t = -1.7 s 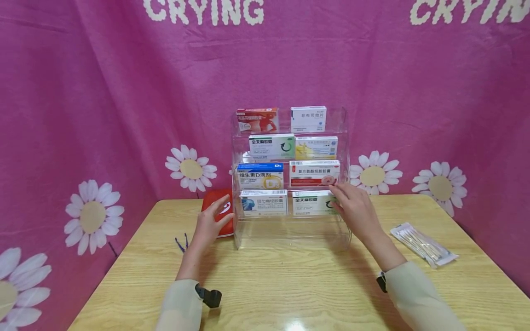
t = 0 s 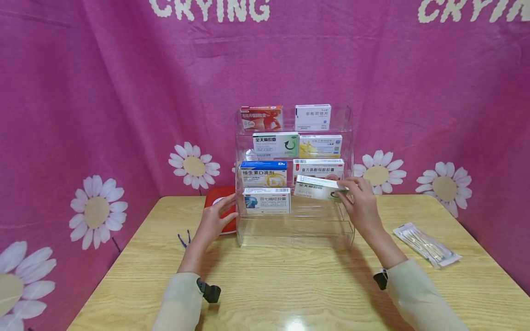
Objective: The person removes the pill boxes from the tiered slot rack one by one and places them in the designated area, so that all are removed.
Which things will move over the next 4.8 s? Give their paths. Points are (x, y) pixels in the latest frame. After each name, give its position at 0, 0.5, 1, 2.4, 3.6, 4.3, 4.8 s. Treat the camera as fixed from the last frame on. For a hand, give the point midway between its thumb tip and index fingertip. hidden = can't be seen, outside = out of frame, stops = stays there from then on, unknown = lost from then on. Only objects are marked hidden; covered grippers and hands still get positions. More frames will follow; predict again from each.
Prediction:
white and green pill box: (319, 189) (315, 192) (294, 216) (245, 259) (238, 267) stops
right hand: (337, 187) (333, 192) (314, 211) (263, 246) (257, 254) (261, 241) (278, 218)

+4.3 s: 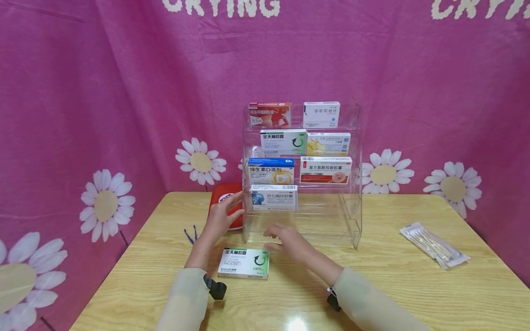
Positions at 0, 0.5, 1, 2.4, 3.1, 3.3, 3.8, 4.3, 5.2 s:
white pill box with blue head graphic: (274, 198) (274, 198) (274, 198) (280, 193) (286, 200) (289, 210) (293, 235) (298, 255) (296, 263)
right hand: (267, 238) (285, 216) (294, 192) (300, 191) (308, 198) (311, 207) (315, 226) (318, 241) (314, 249)

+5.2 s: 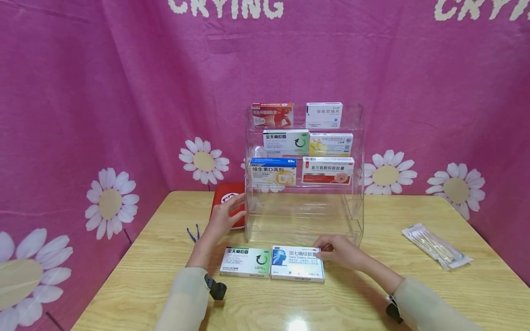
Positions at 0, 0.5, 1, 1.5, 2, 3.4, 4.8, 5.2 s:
red and white pill box: (328, 170) (328, 170) (328, 170) (328, 170) (326, 171) (332, 159) (250, 260) (241, 276)
right hand: (315, 249) (316, 249) (329, 210) (341, 172) (342, 165) (351, 159) (272, 248) (263, 261)

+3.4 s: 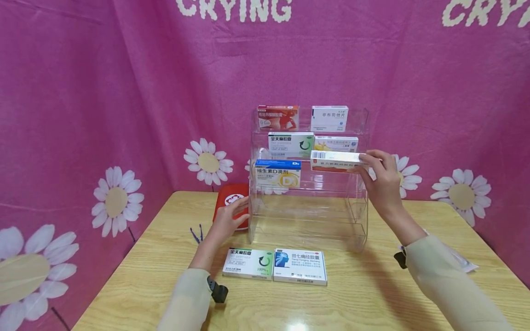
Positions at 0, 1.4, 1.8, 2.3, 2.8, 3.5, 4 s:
red and white pill box: (337, 162) (253, 261) (244, 277) (241, 290) (240, 295) stops
right hand: (357, 162) (276, 250) (266, 263) (265, 274) (264, 280) (266, 278) (279, 231)

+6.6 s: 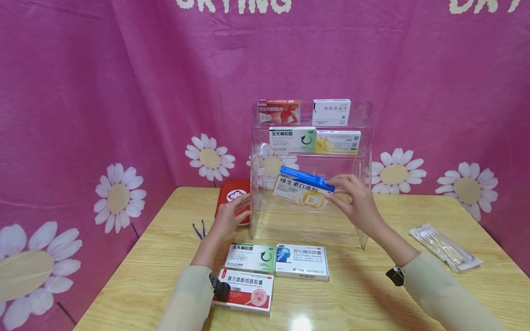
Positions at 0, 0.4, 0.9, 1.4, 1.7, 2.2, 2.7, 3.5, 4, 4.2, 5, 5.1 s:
blue and orange vitamin D box: (303, 188) (305, 227) (304, 268) (305, 292) (304, 295) stops
right hand: (327, 190) (329, 224) (327, 259) (327, 277) (326, 280) (324, 281) (325, 277) (351, 172) (354, 141) (352, 140) (351, 137) (351, 136)

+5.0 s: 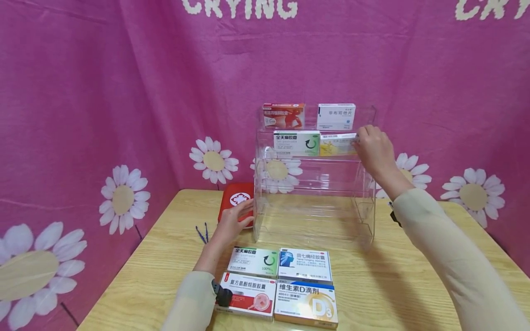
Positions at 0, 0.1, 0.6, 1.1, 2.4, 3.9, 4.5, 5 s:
yellow and white pill box: (341, 144) (341, 143) (343, 134) (351, 145) (361, 264) (357, 272) stops
right hand: (355, 141) (356, 140) (360, 130) (371, 143) (376, 252) (368, 243) (349, 183) (325, 143)

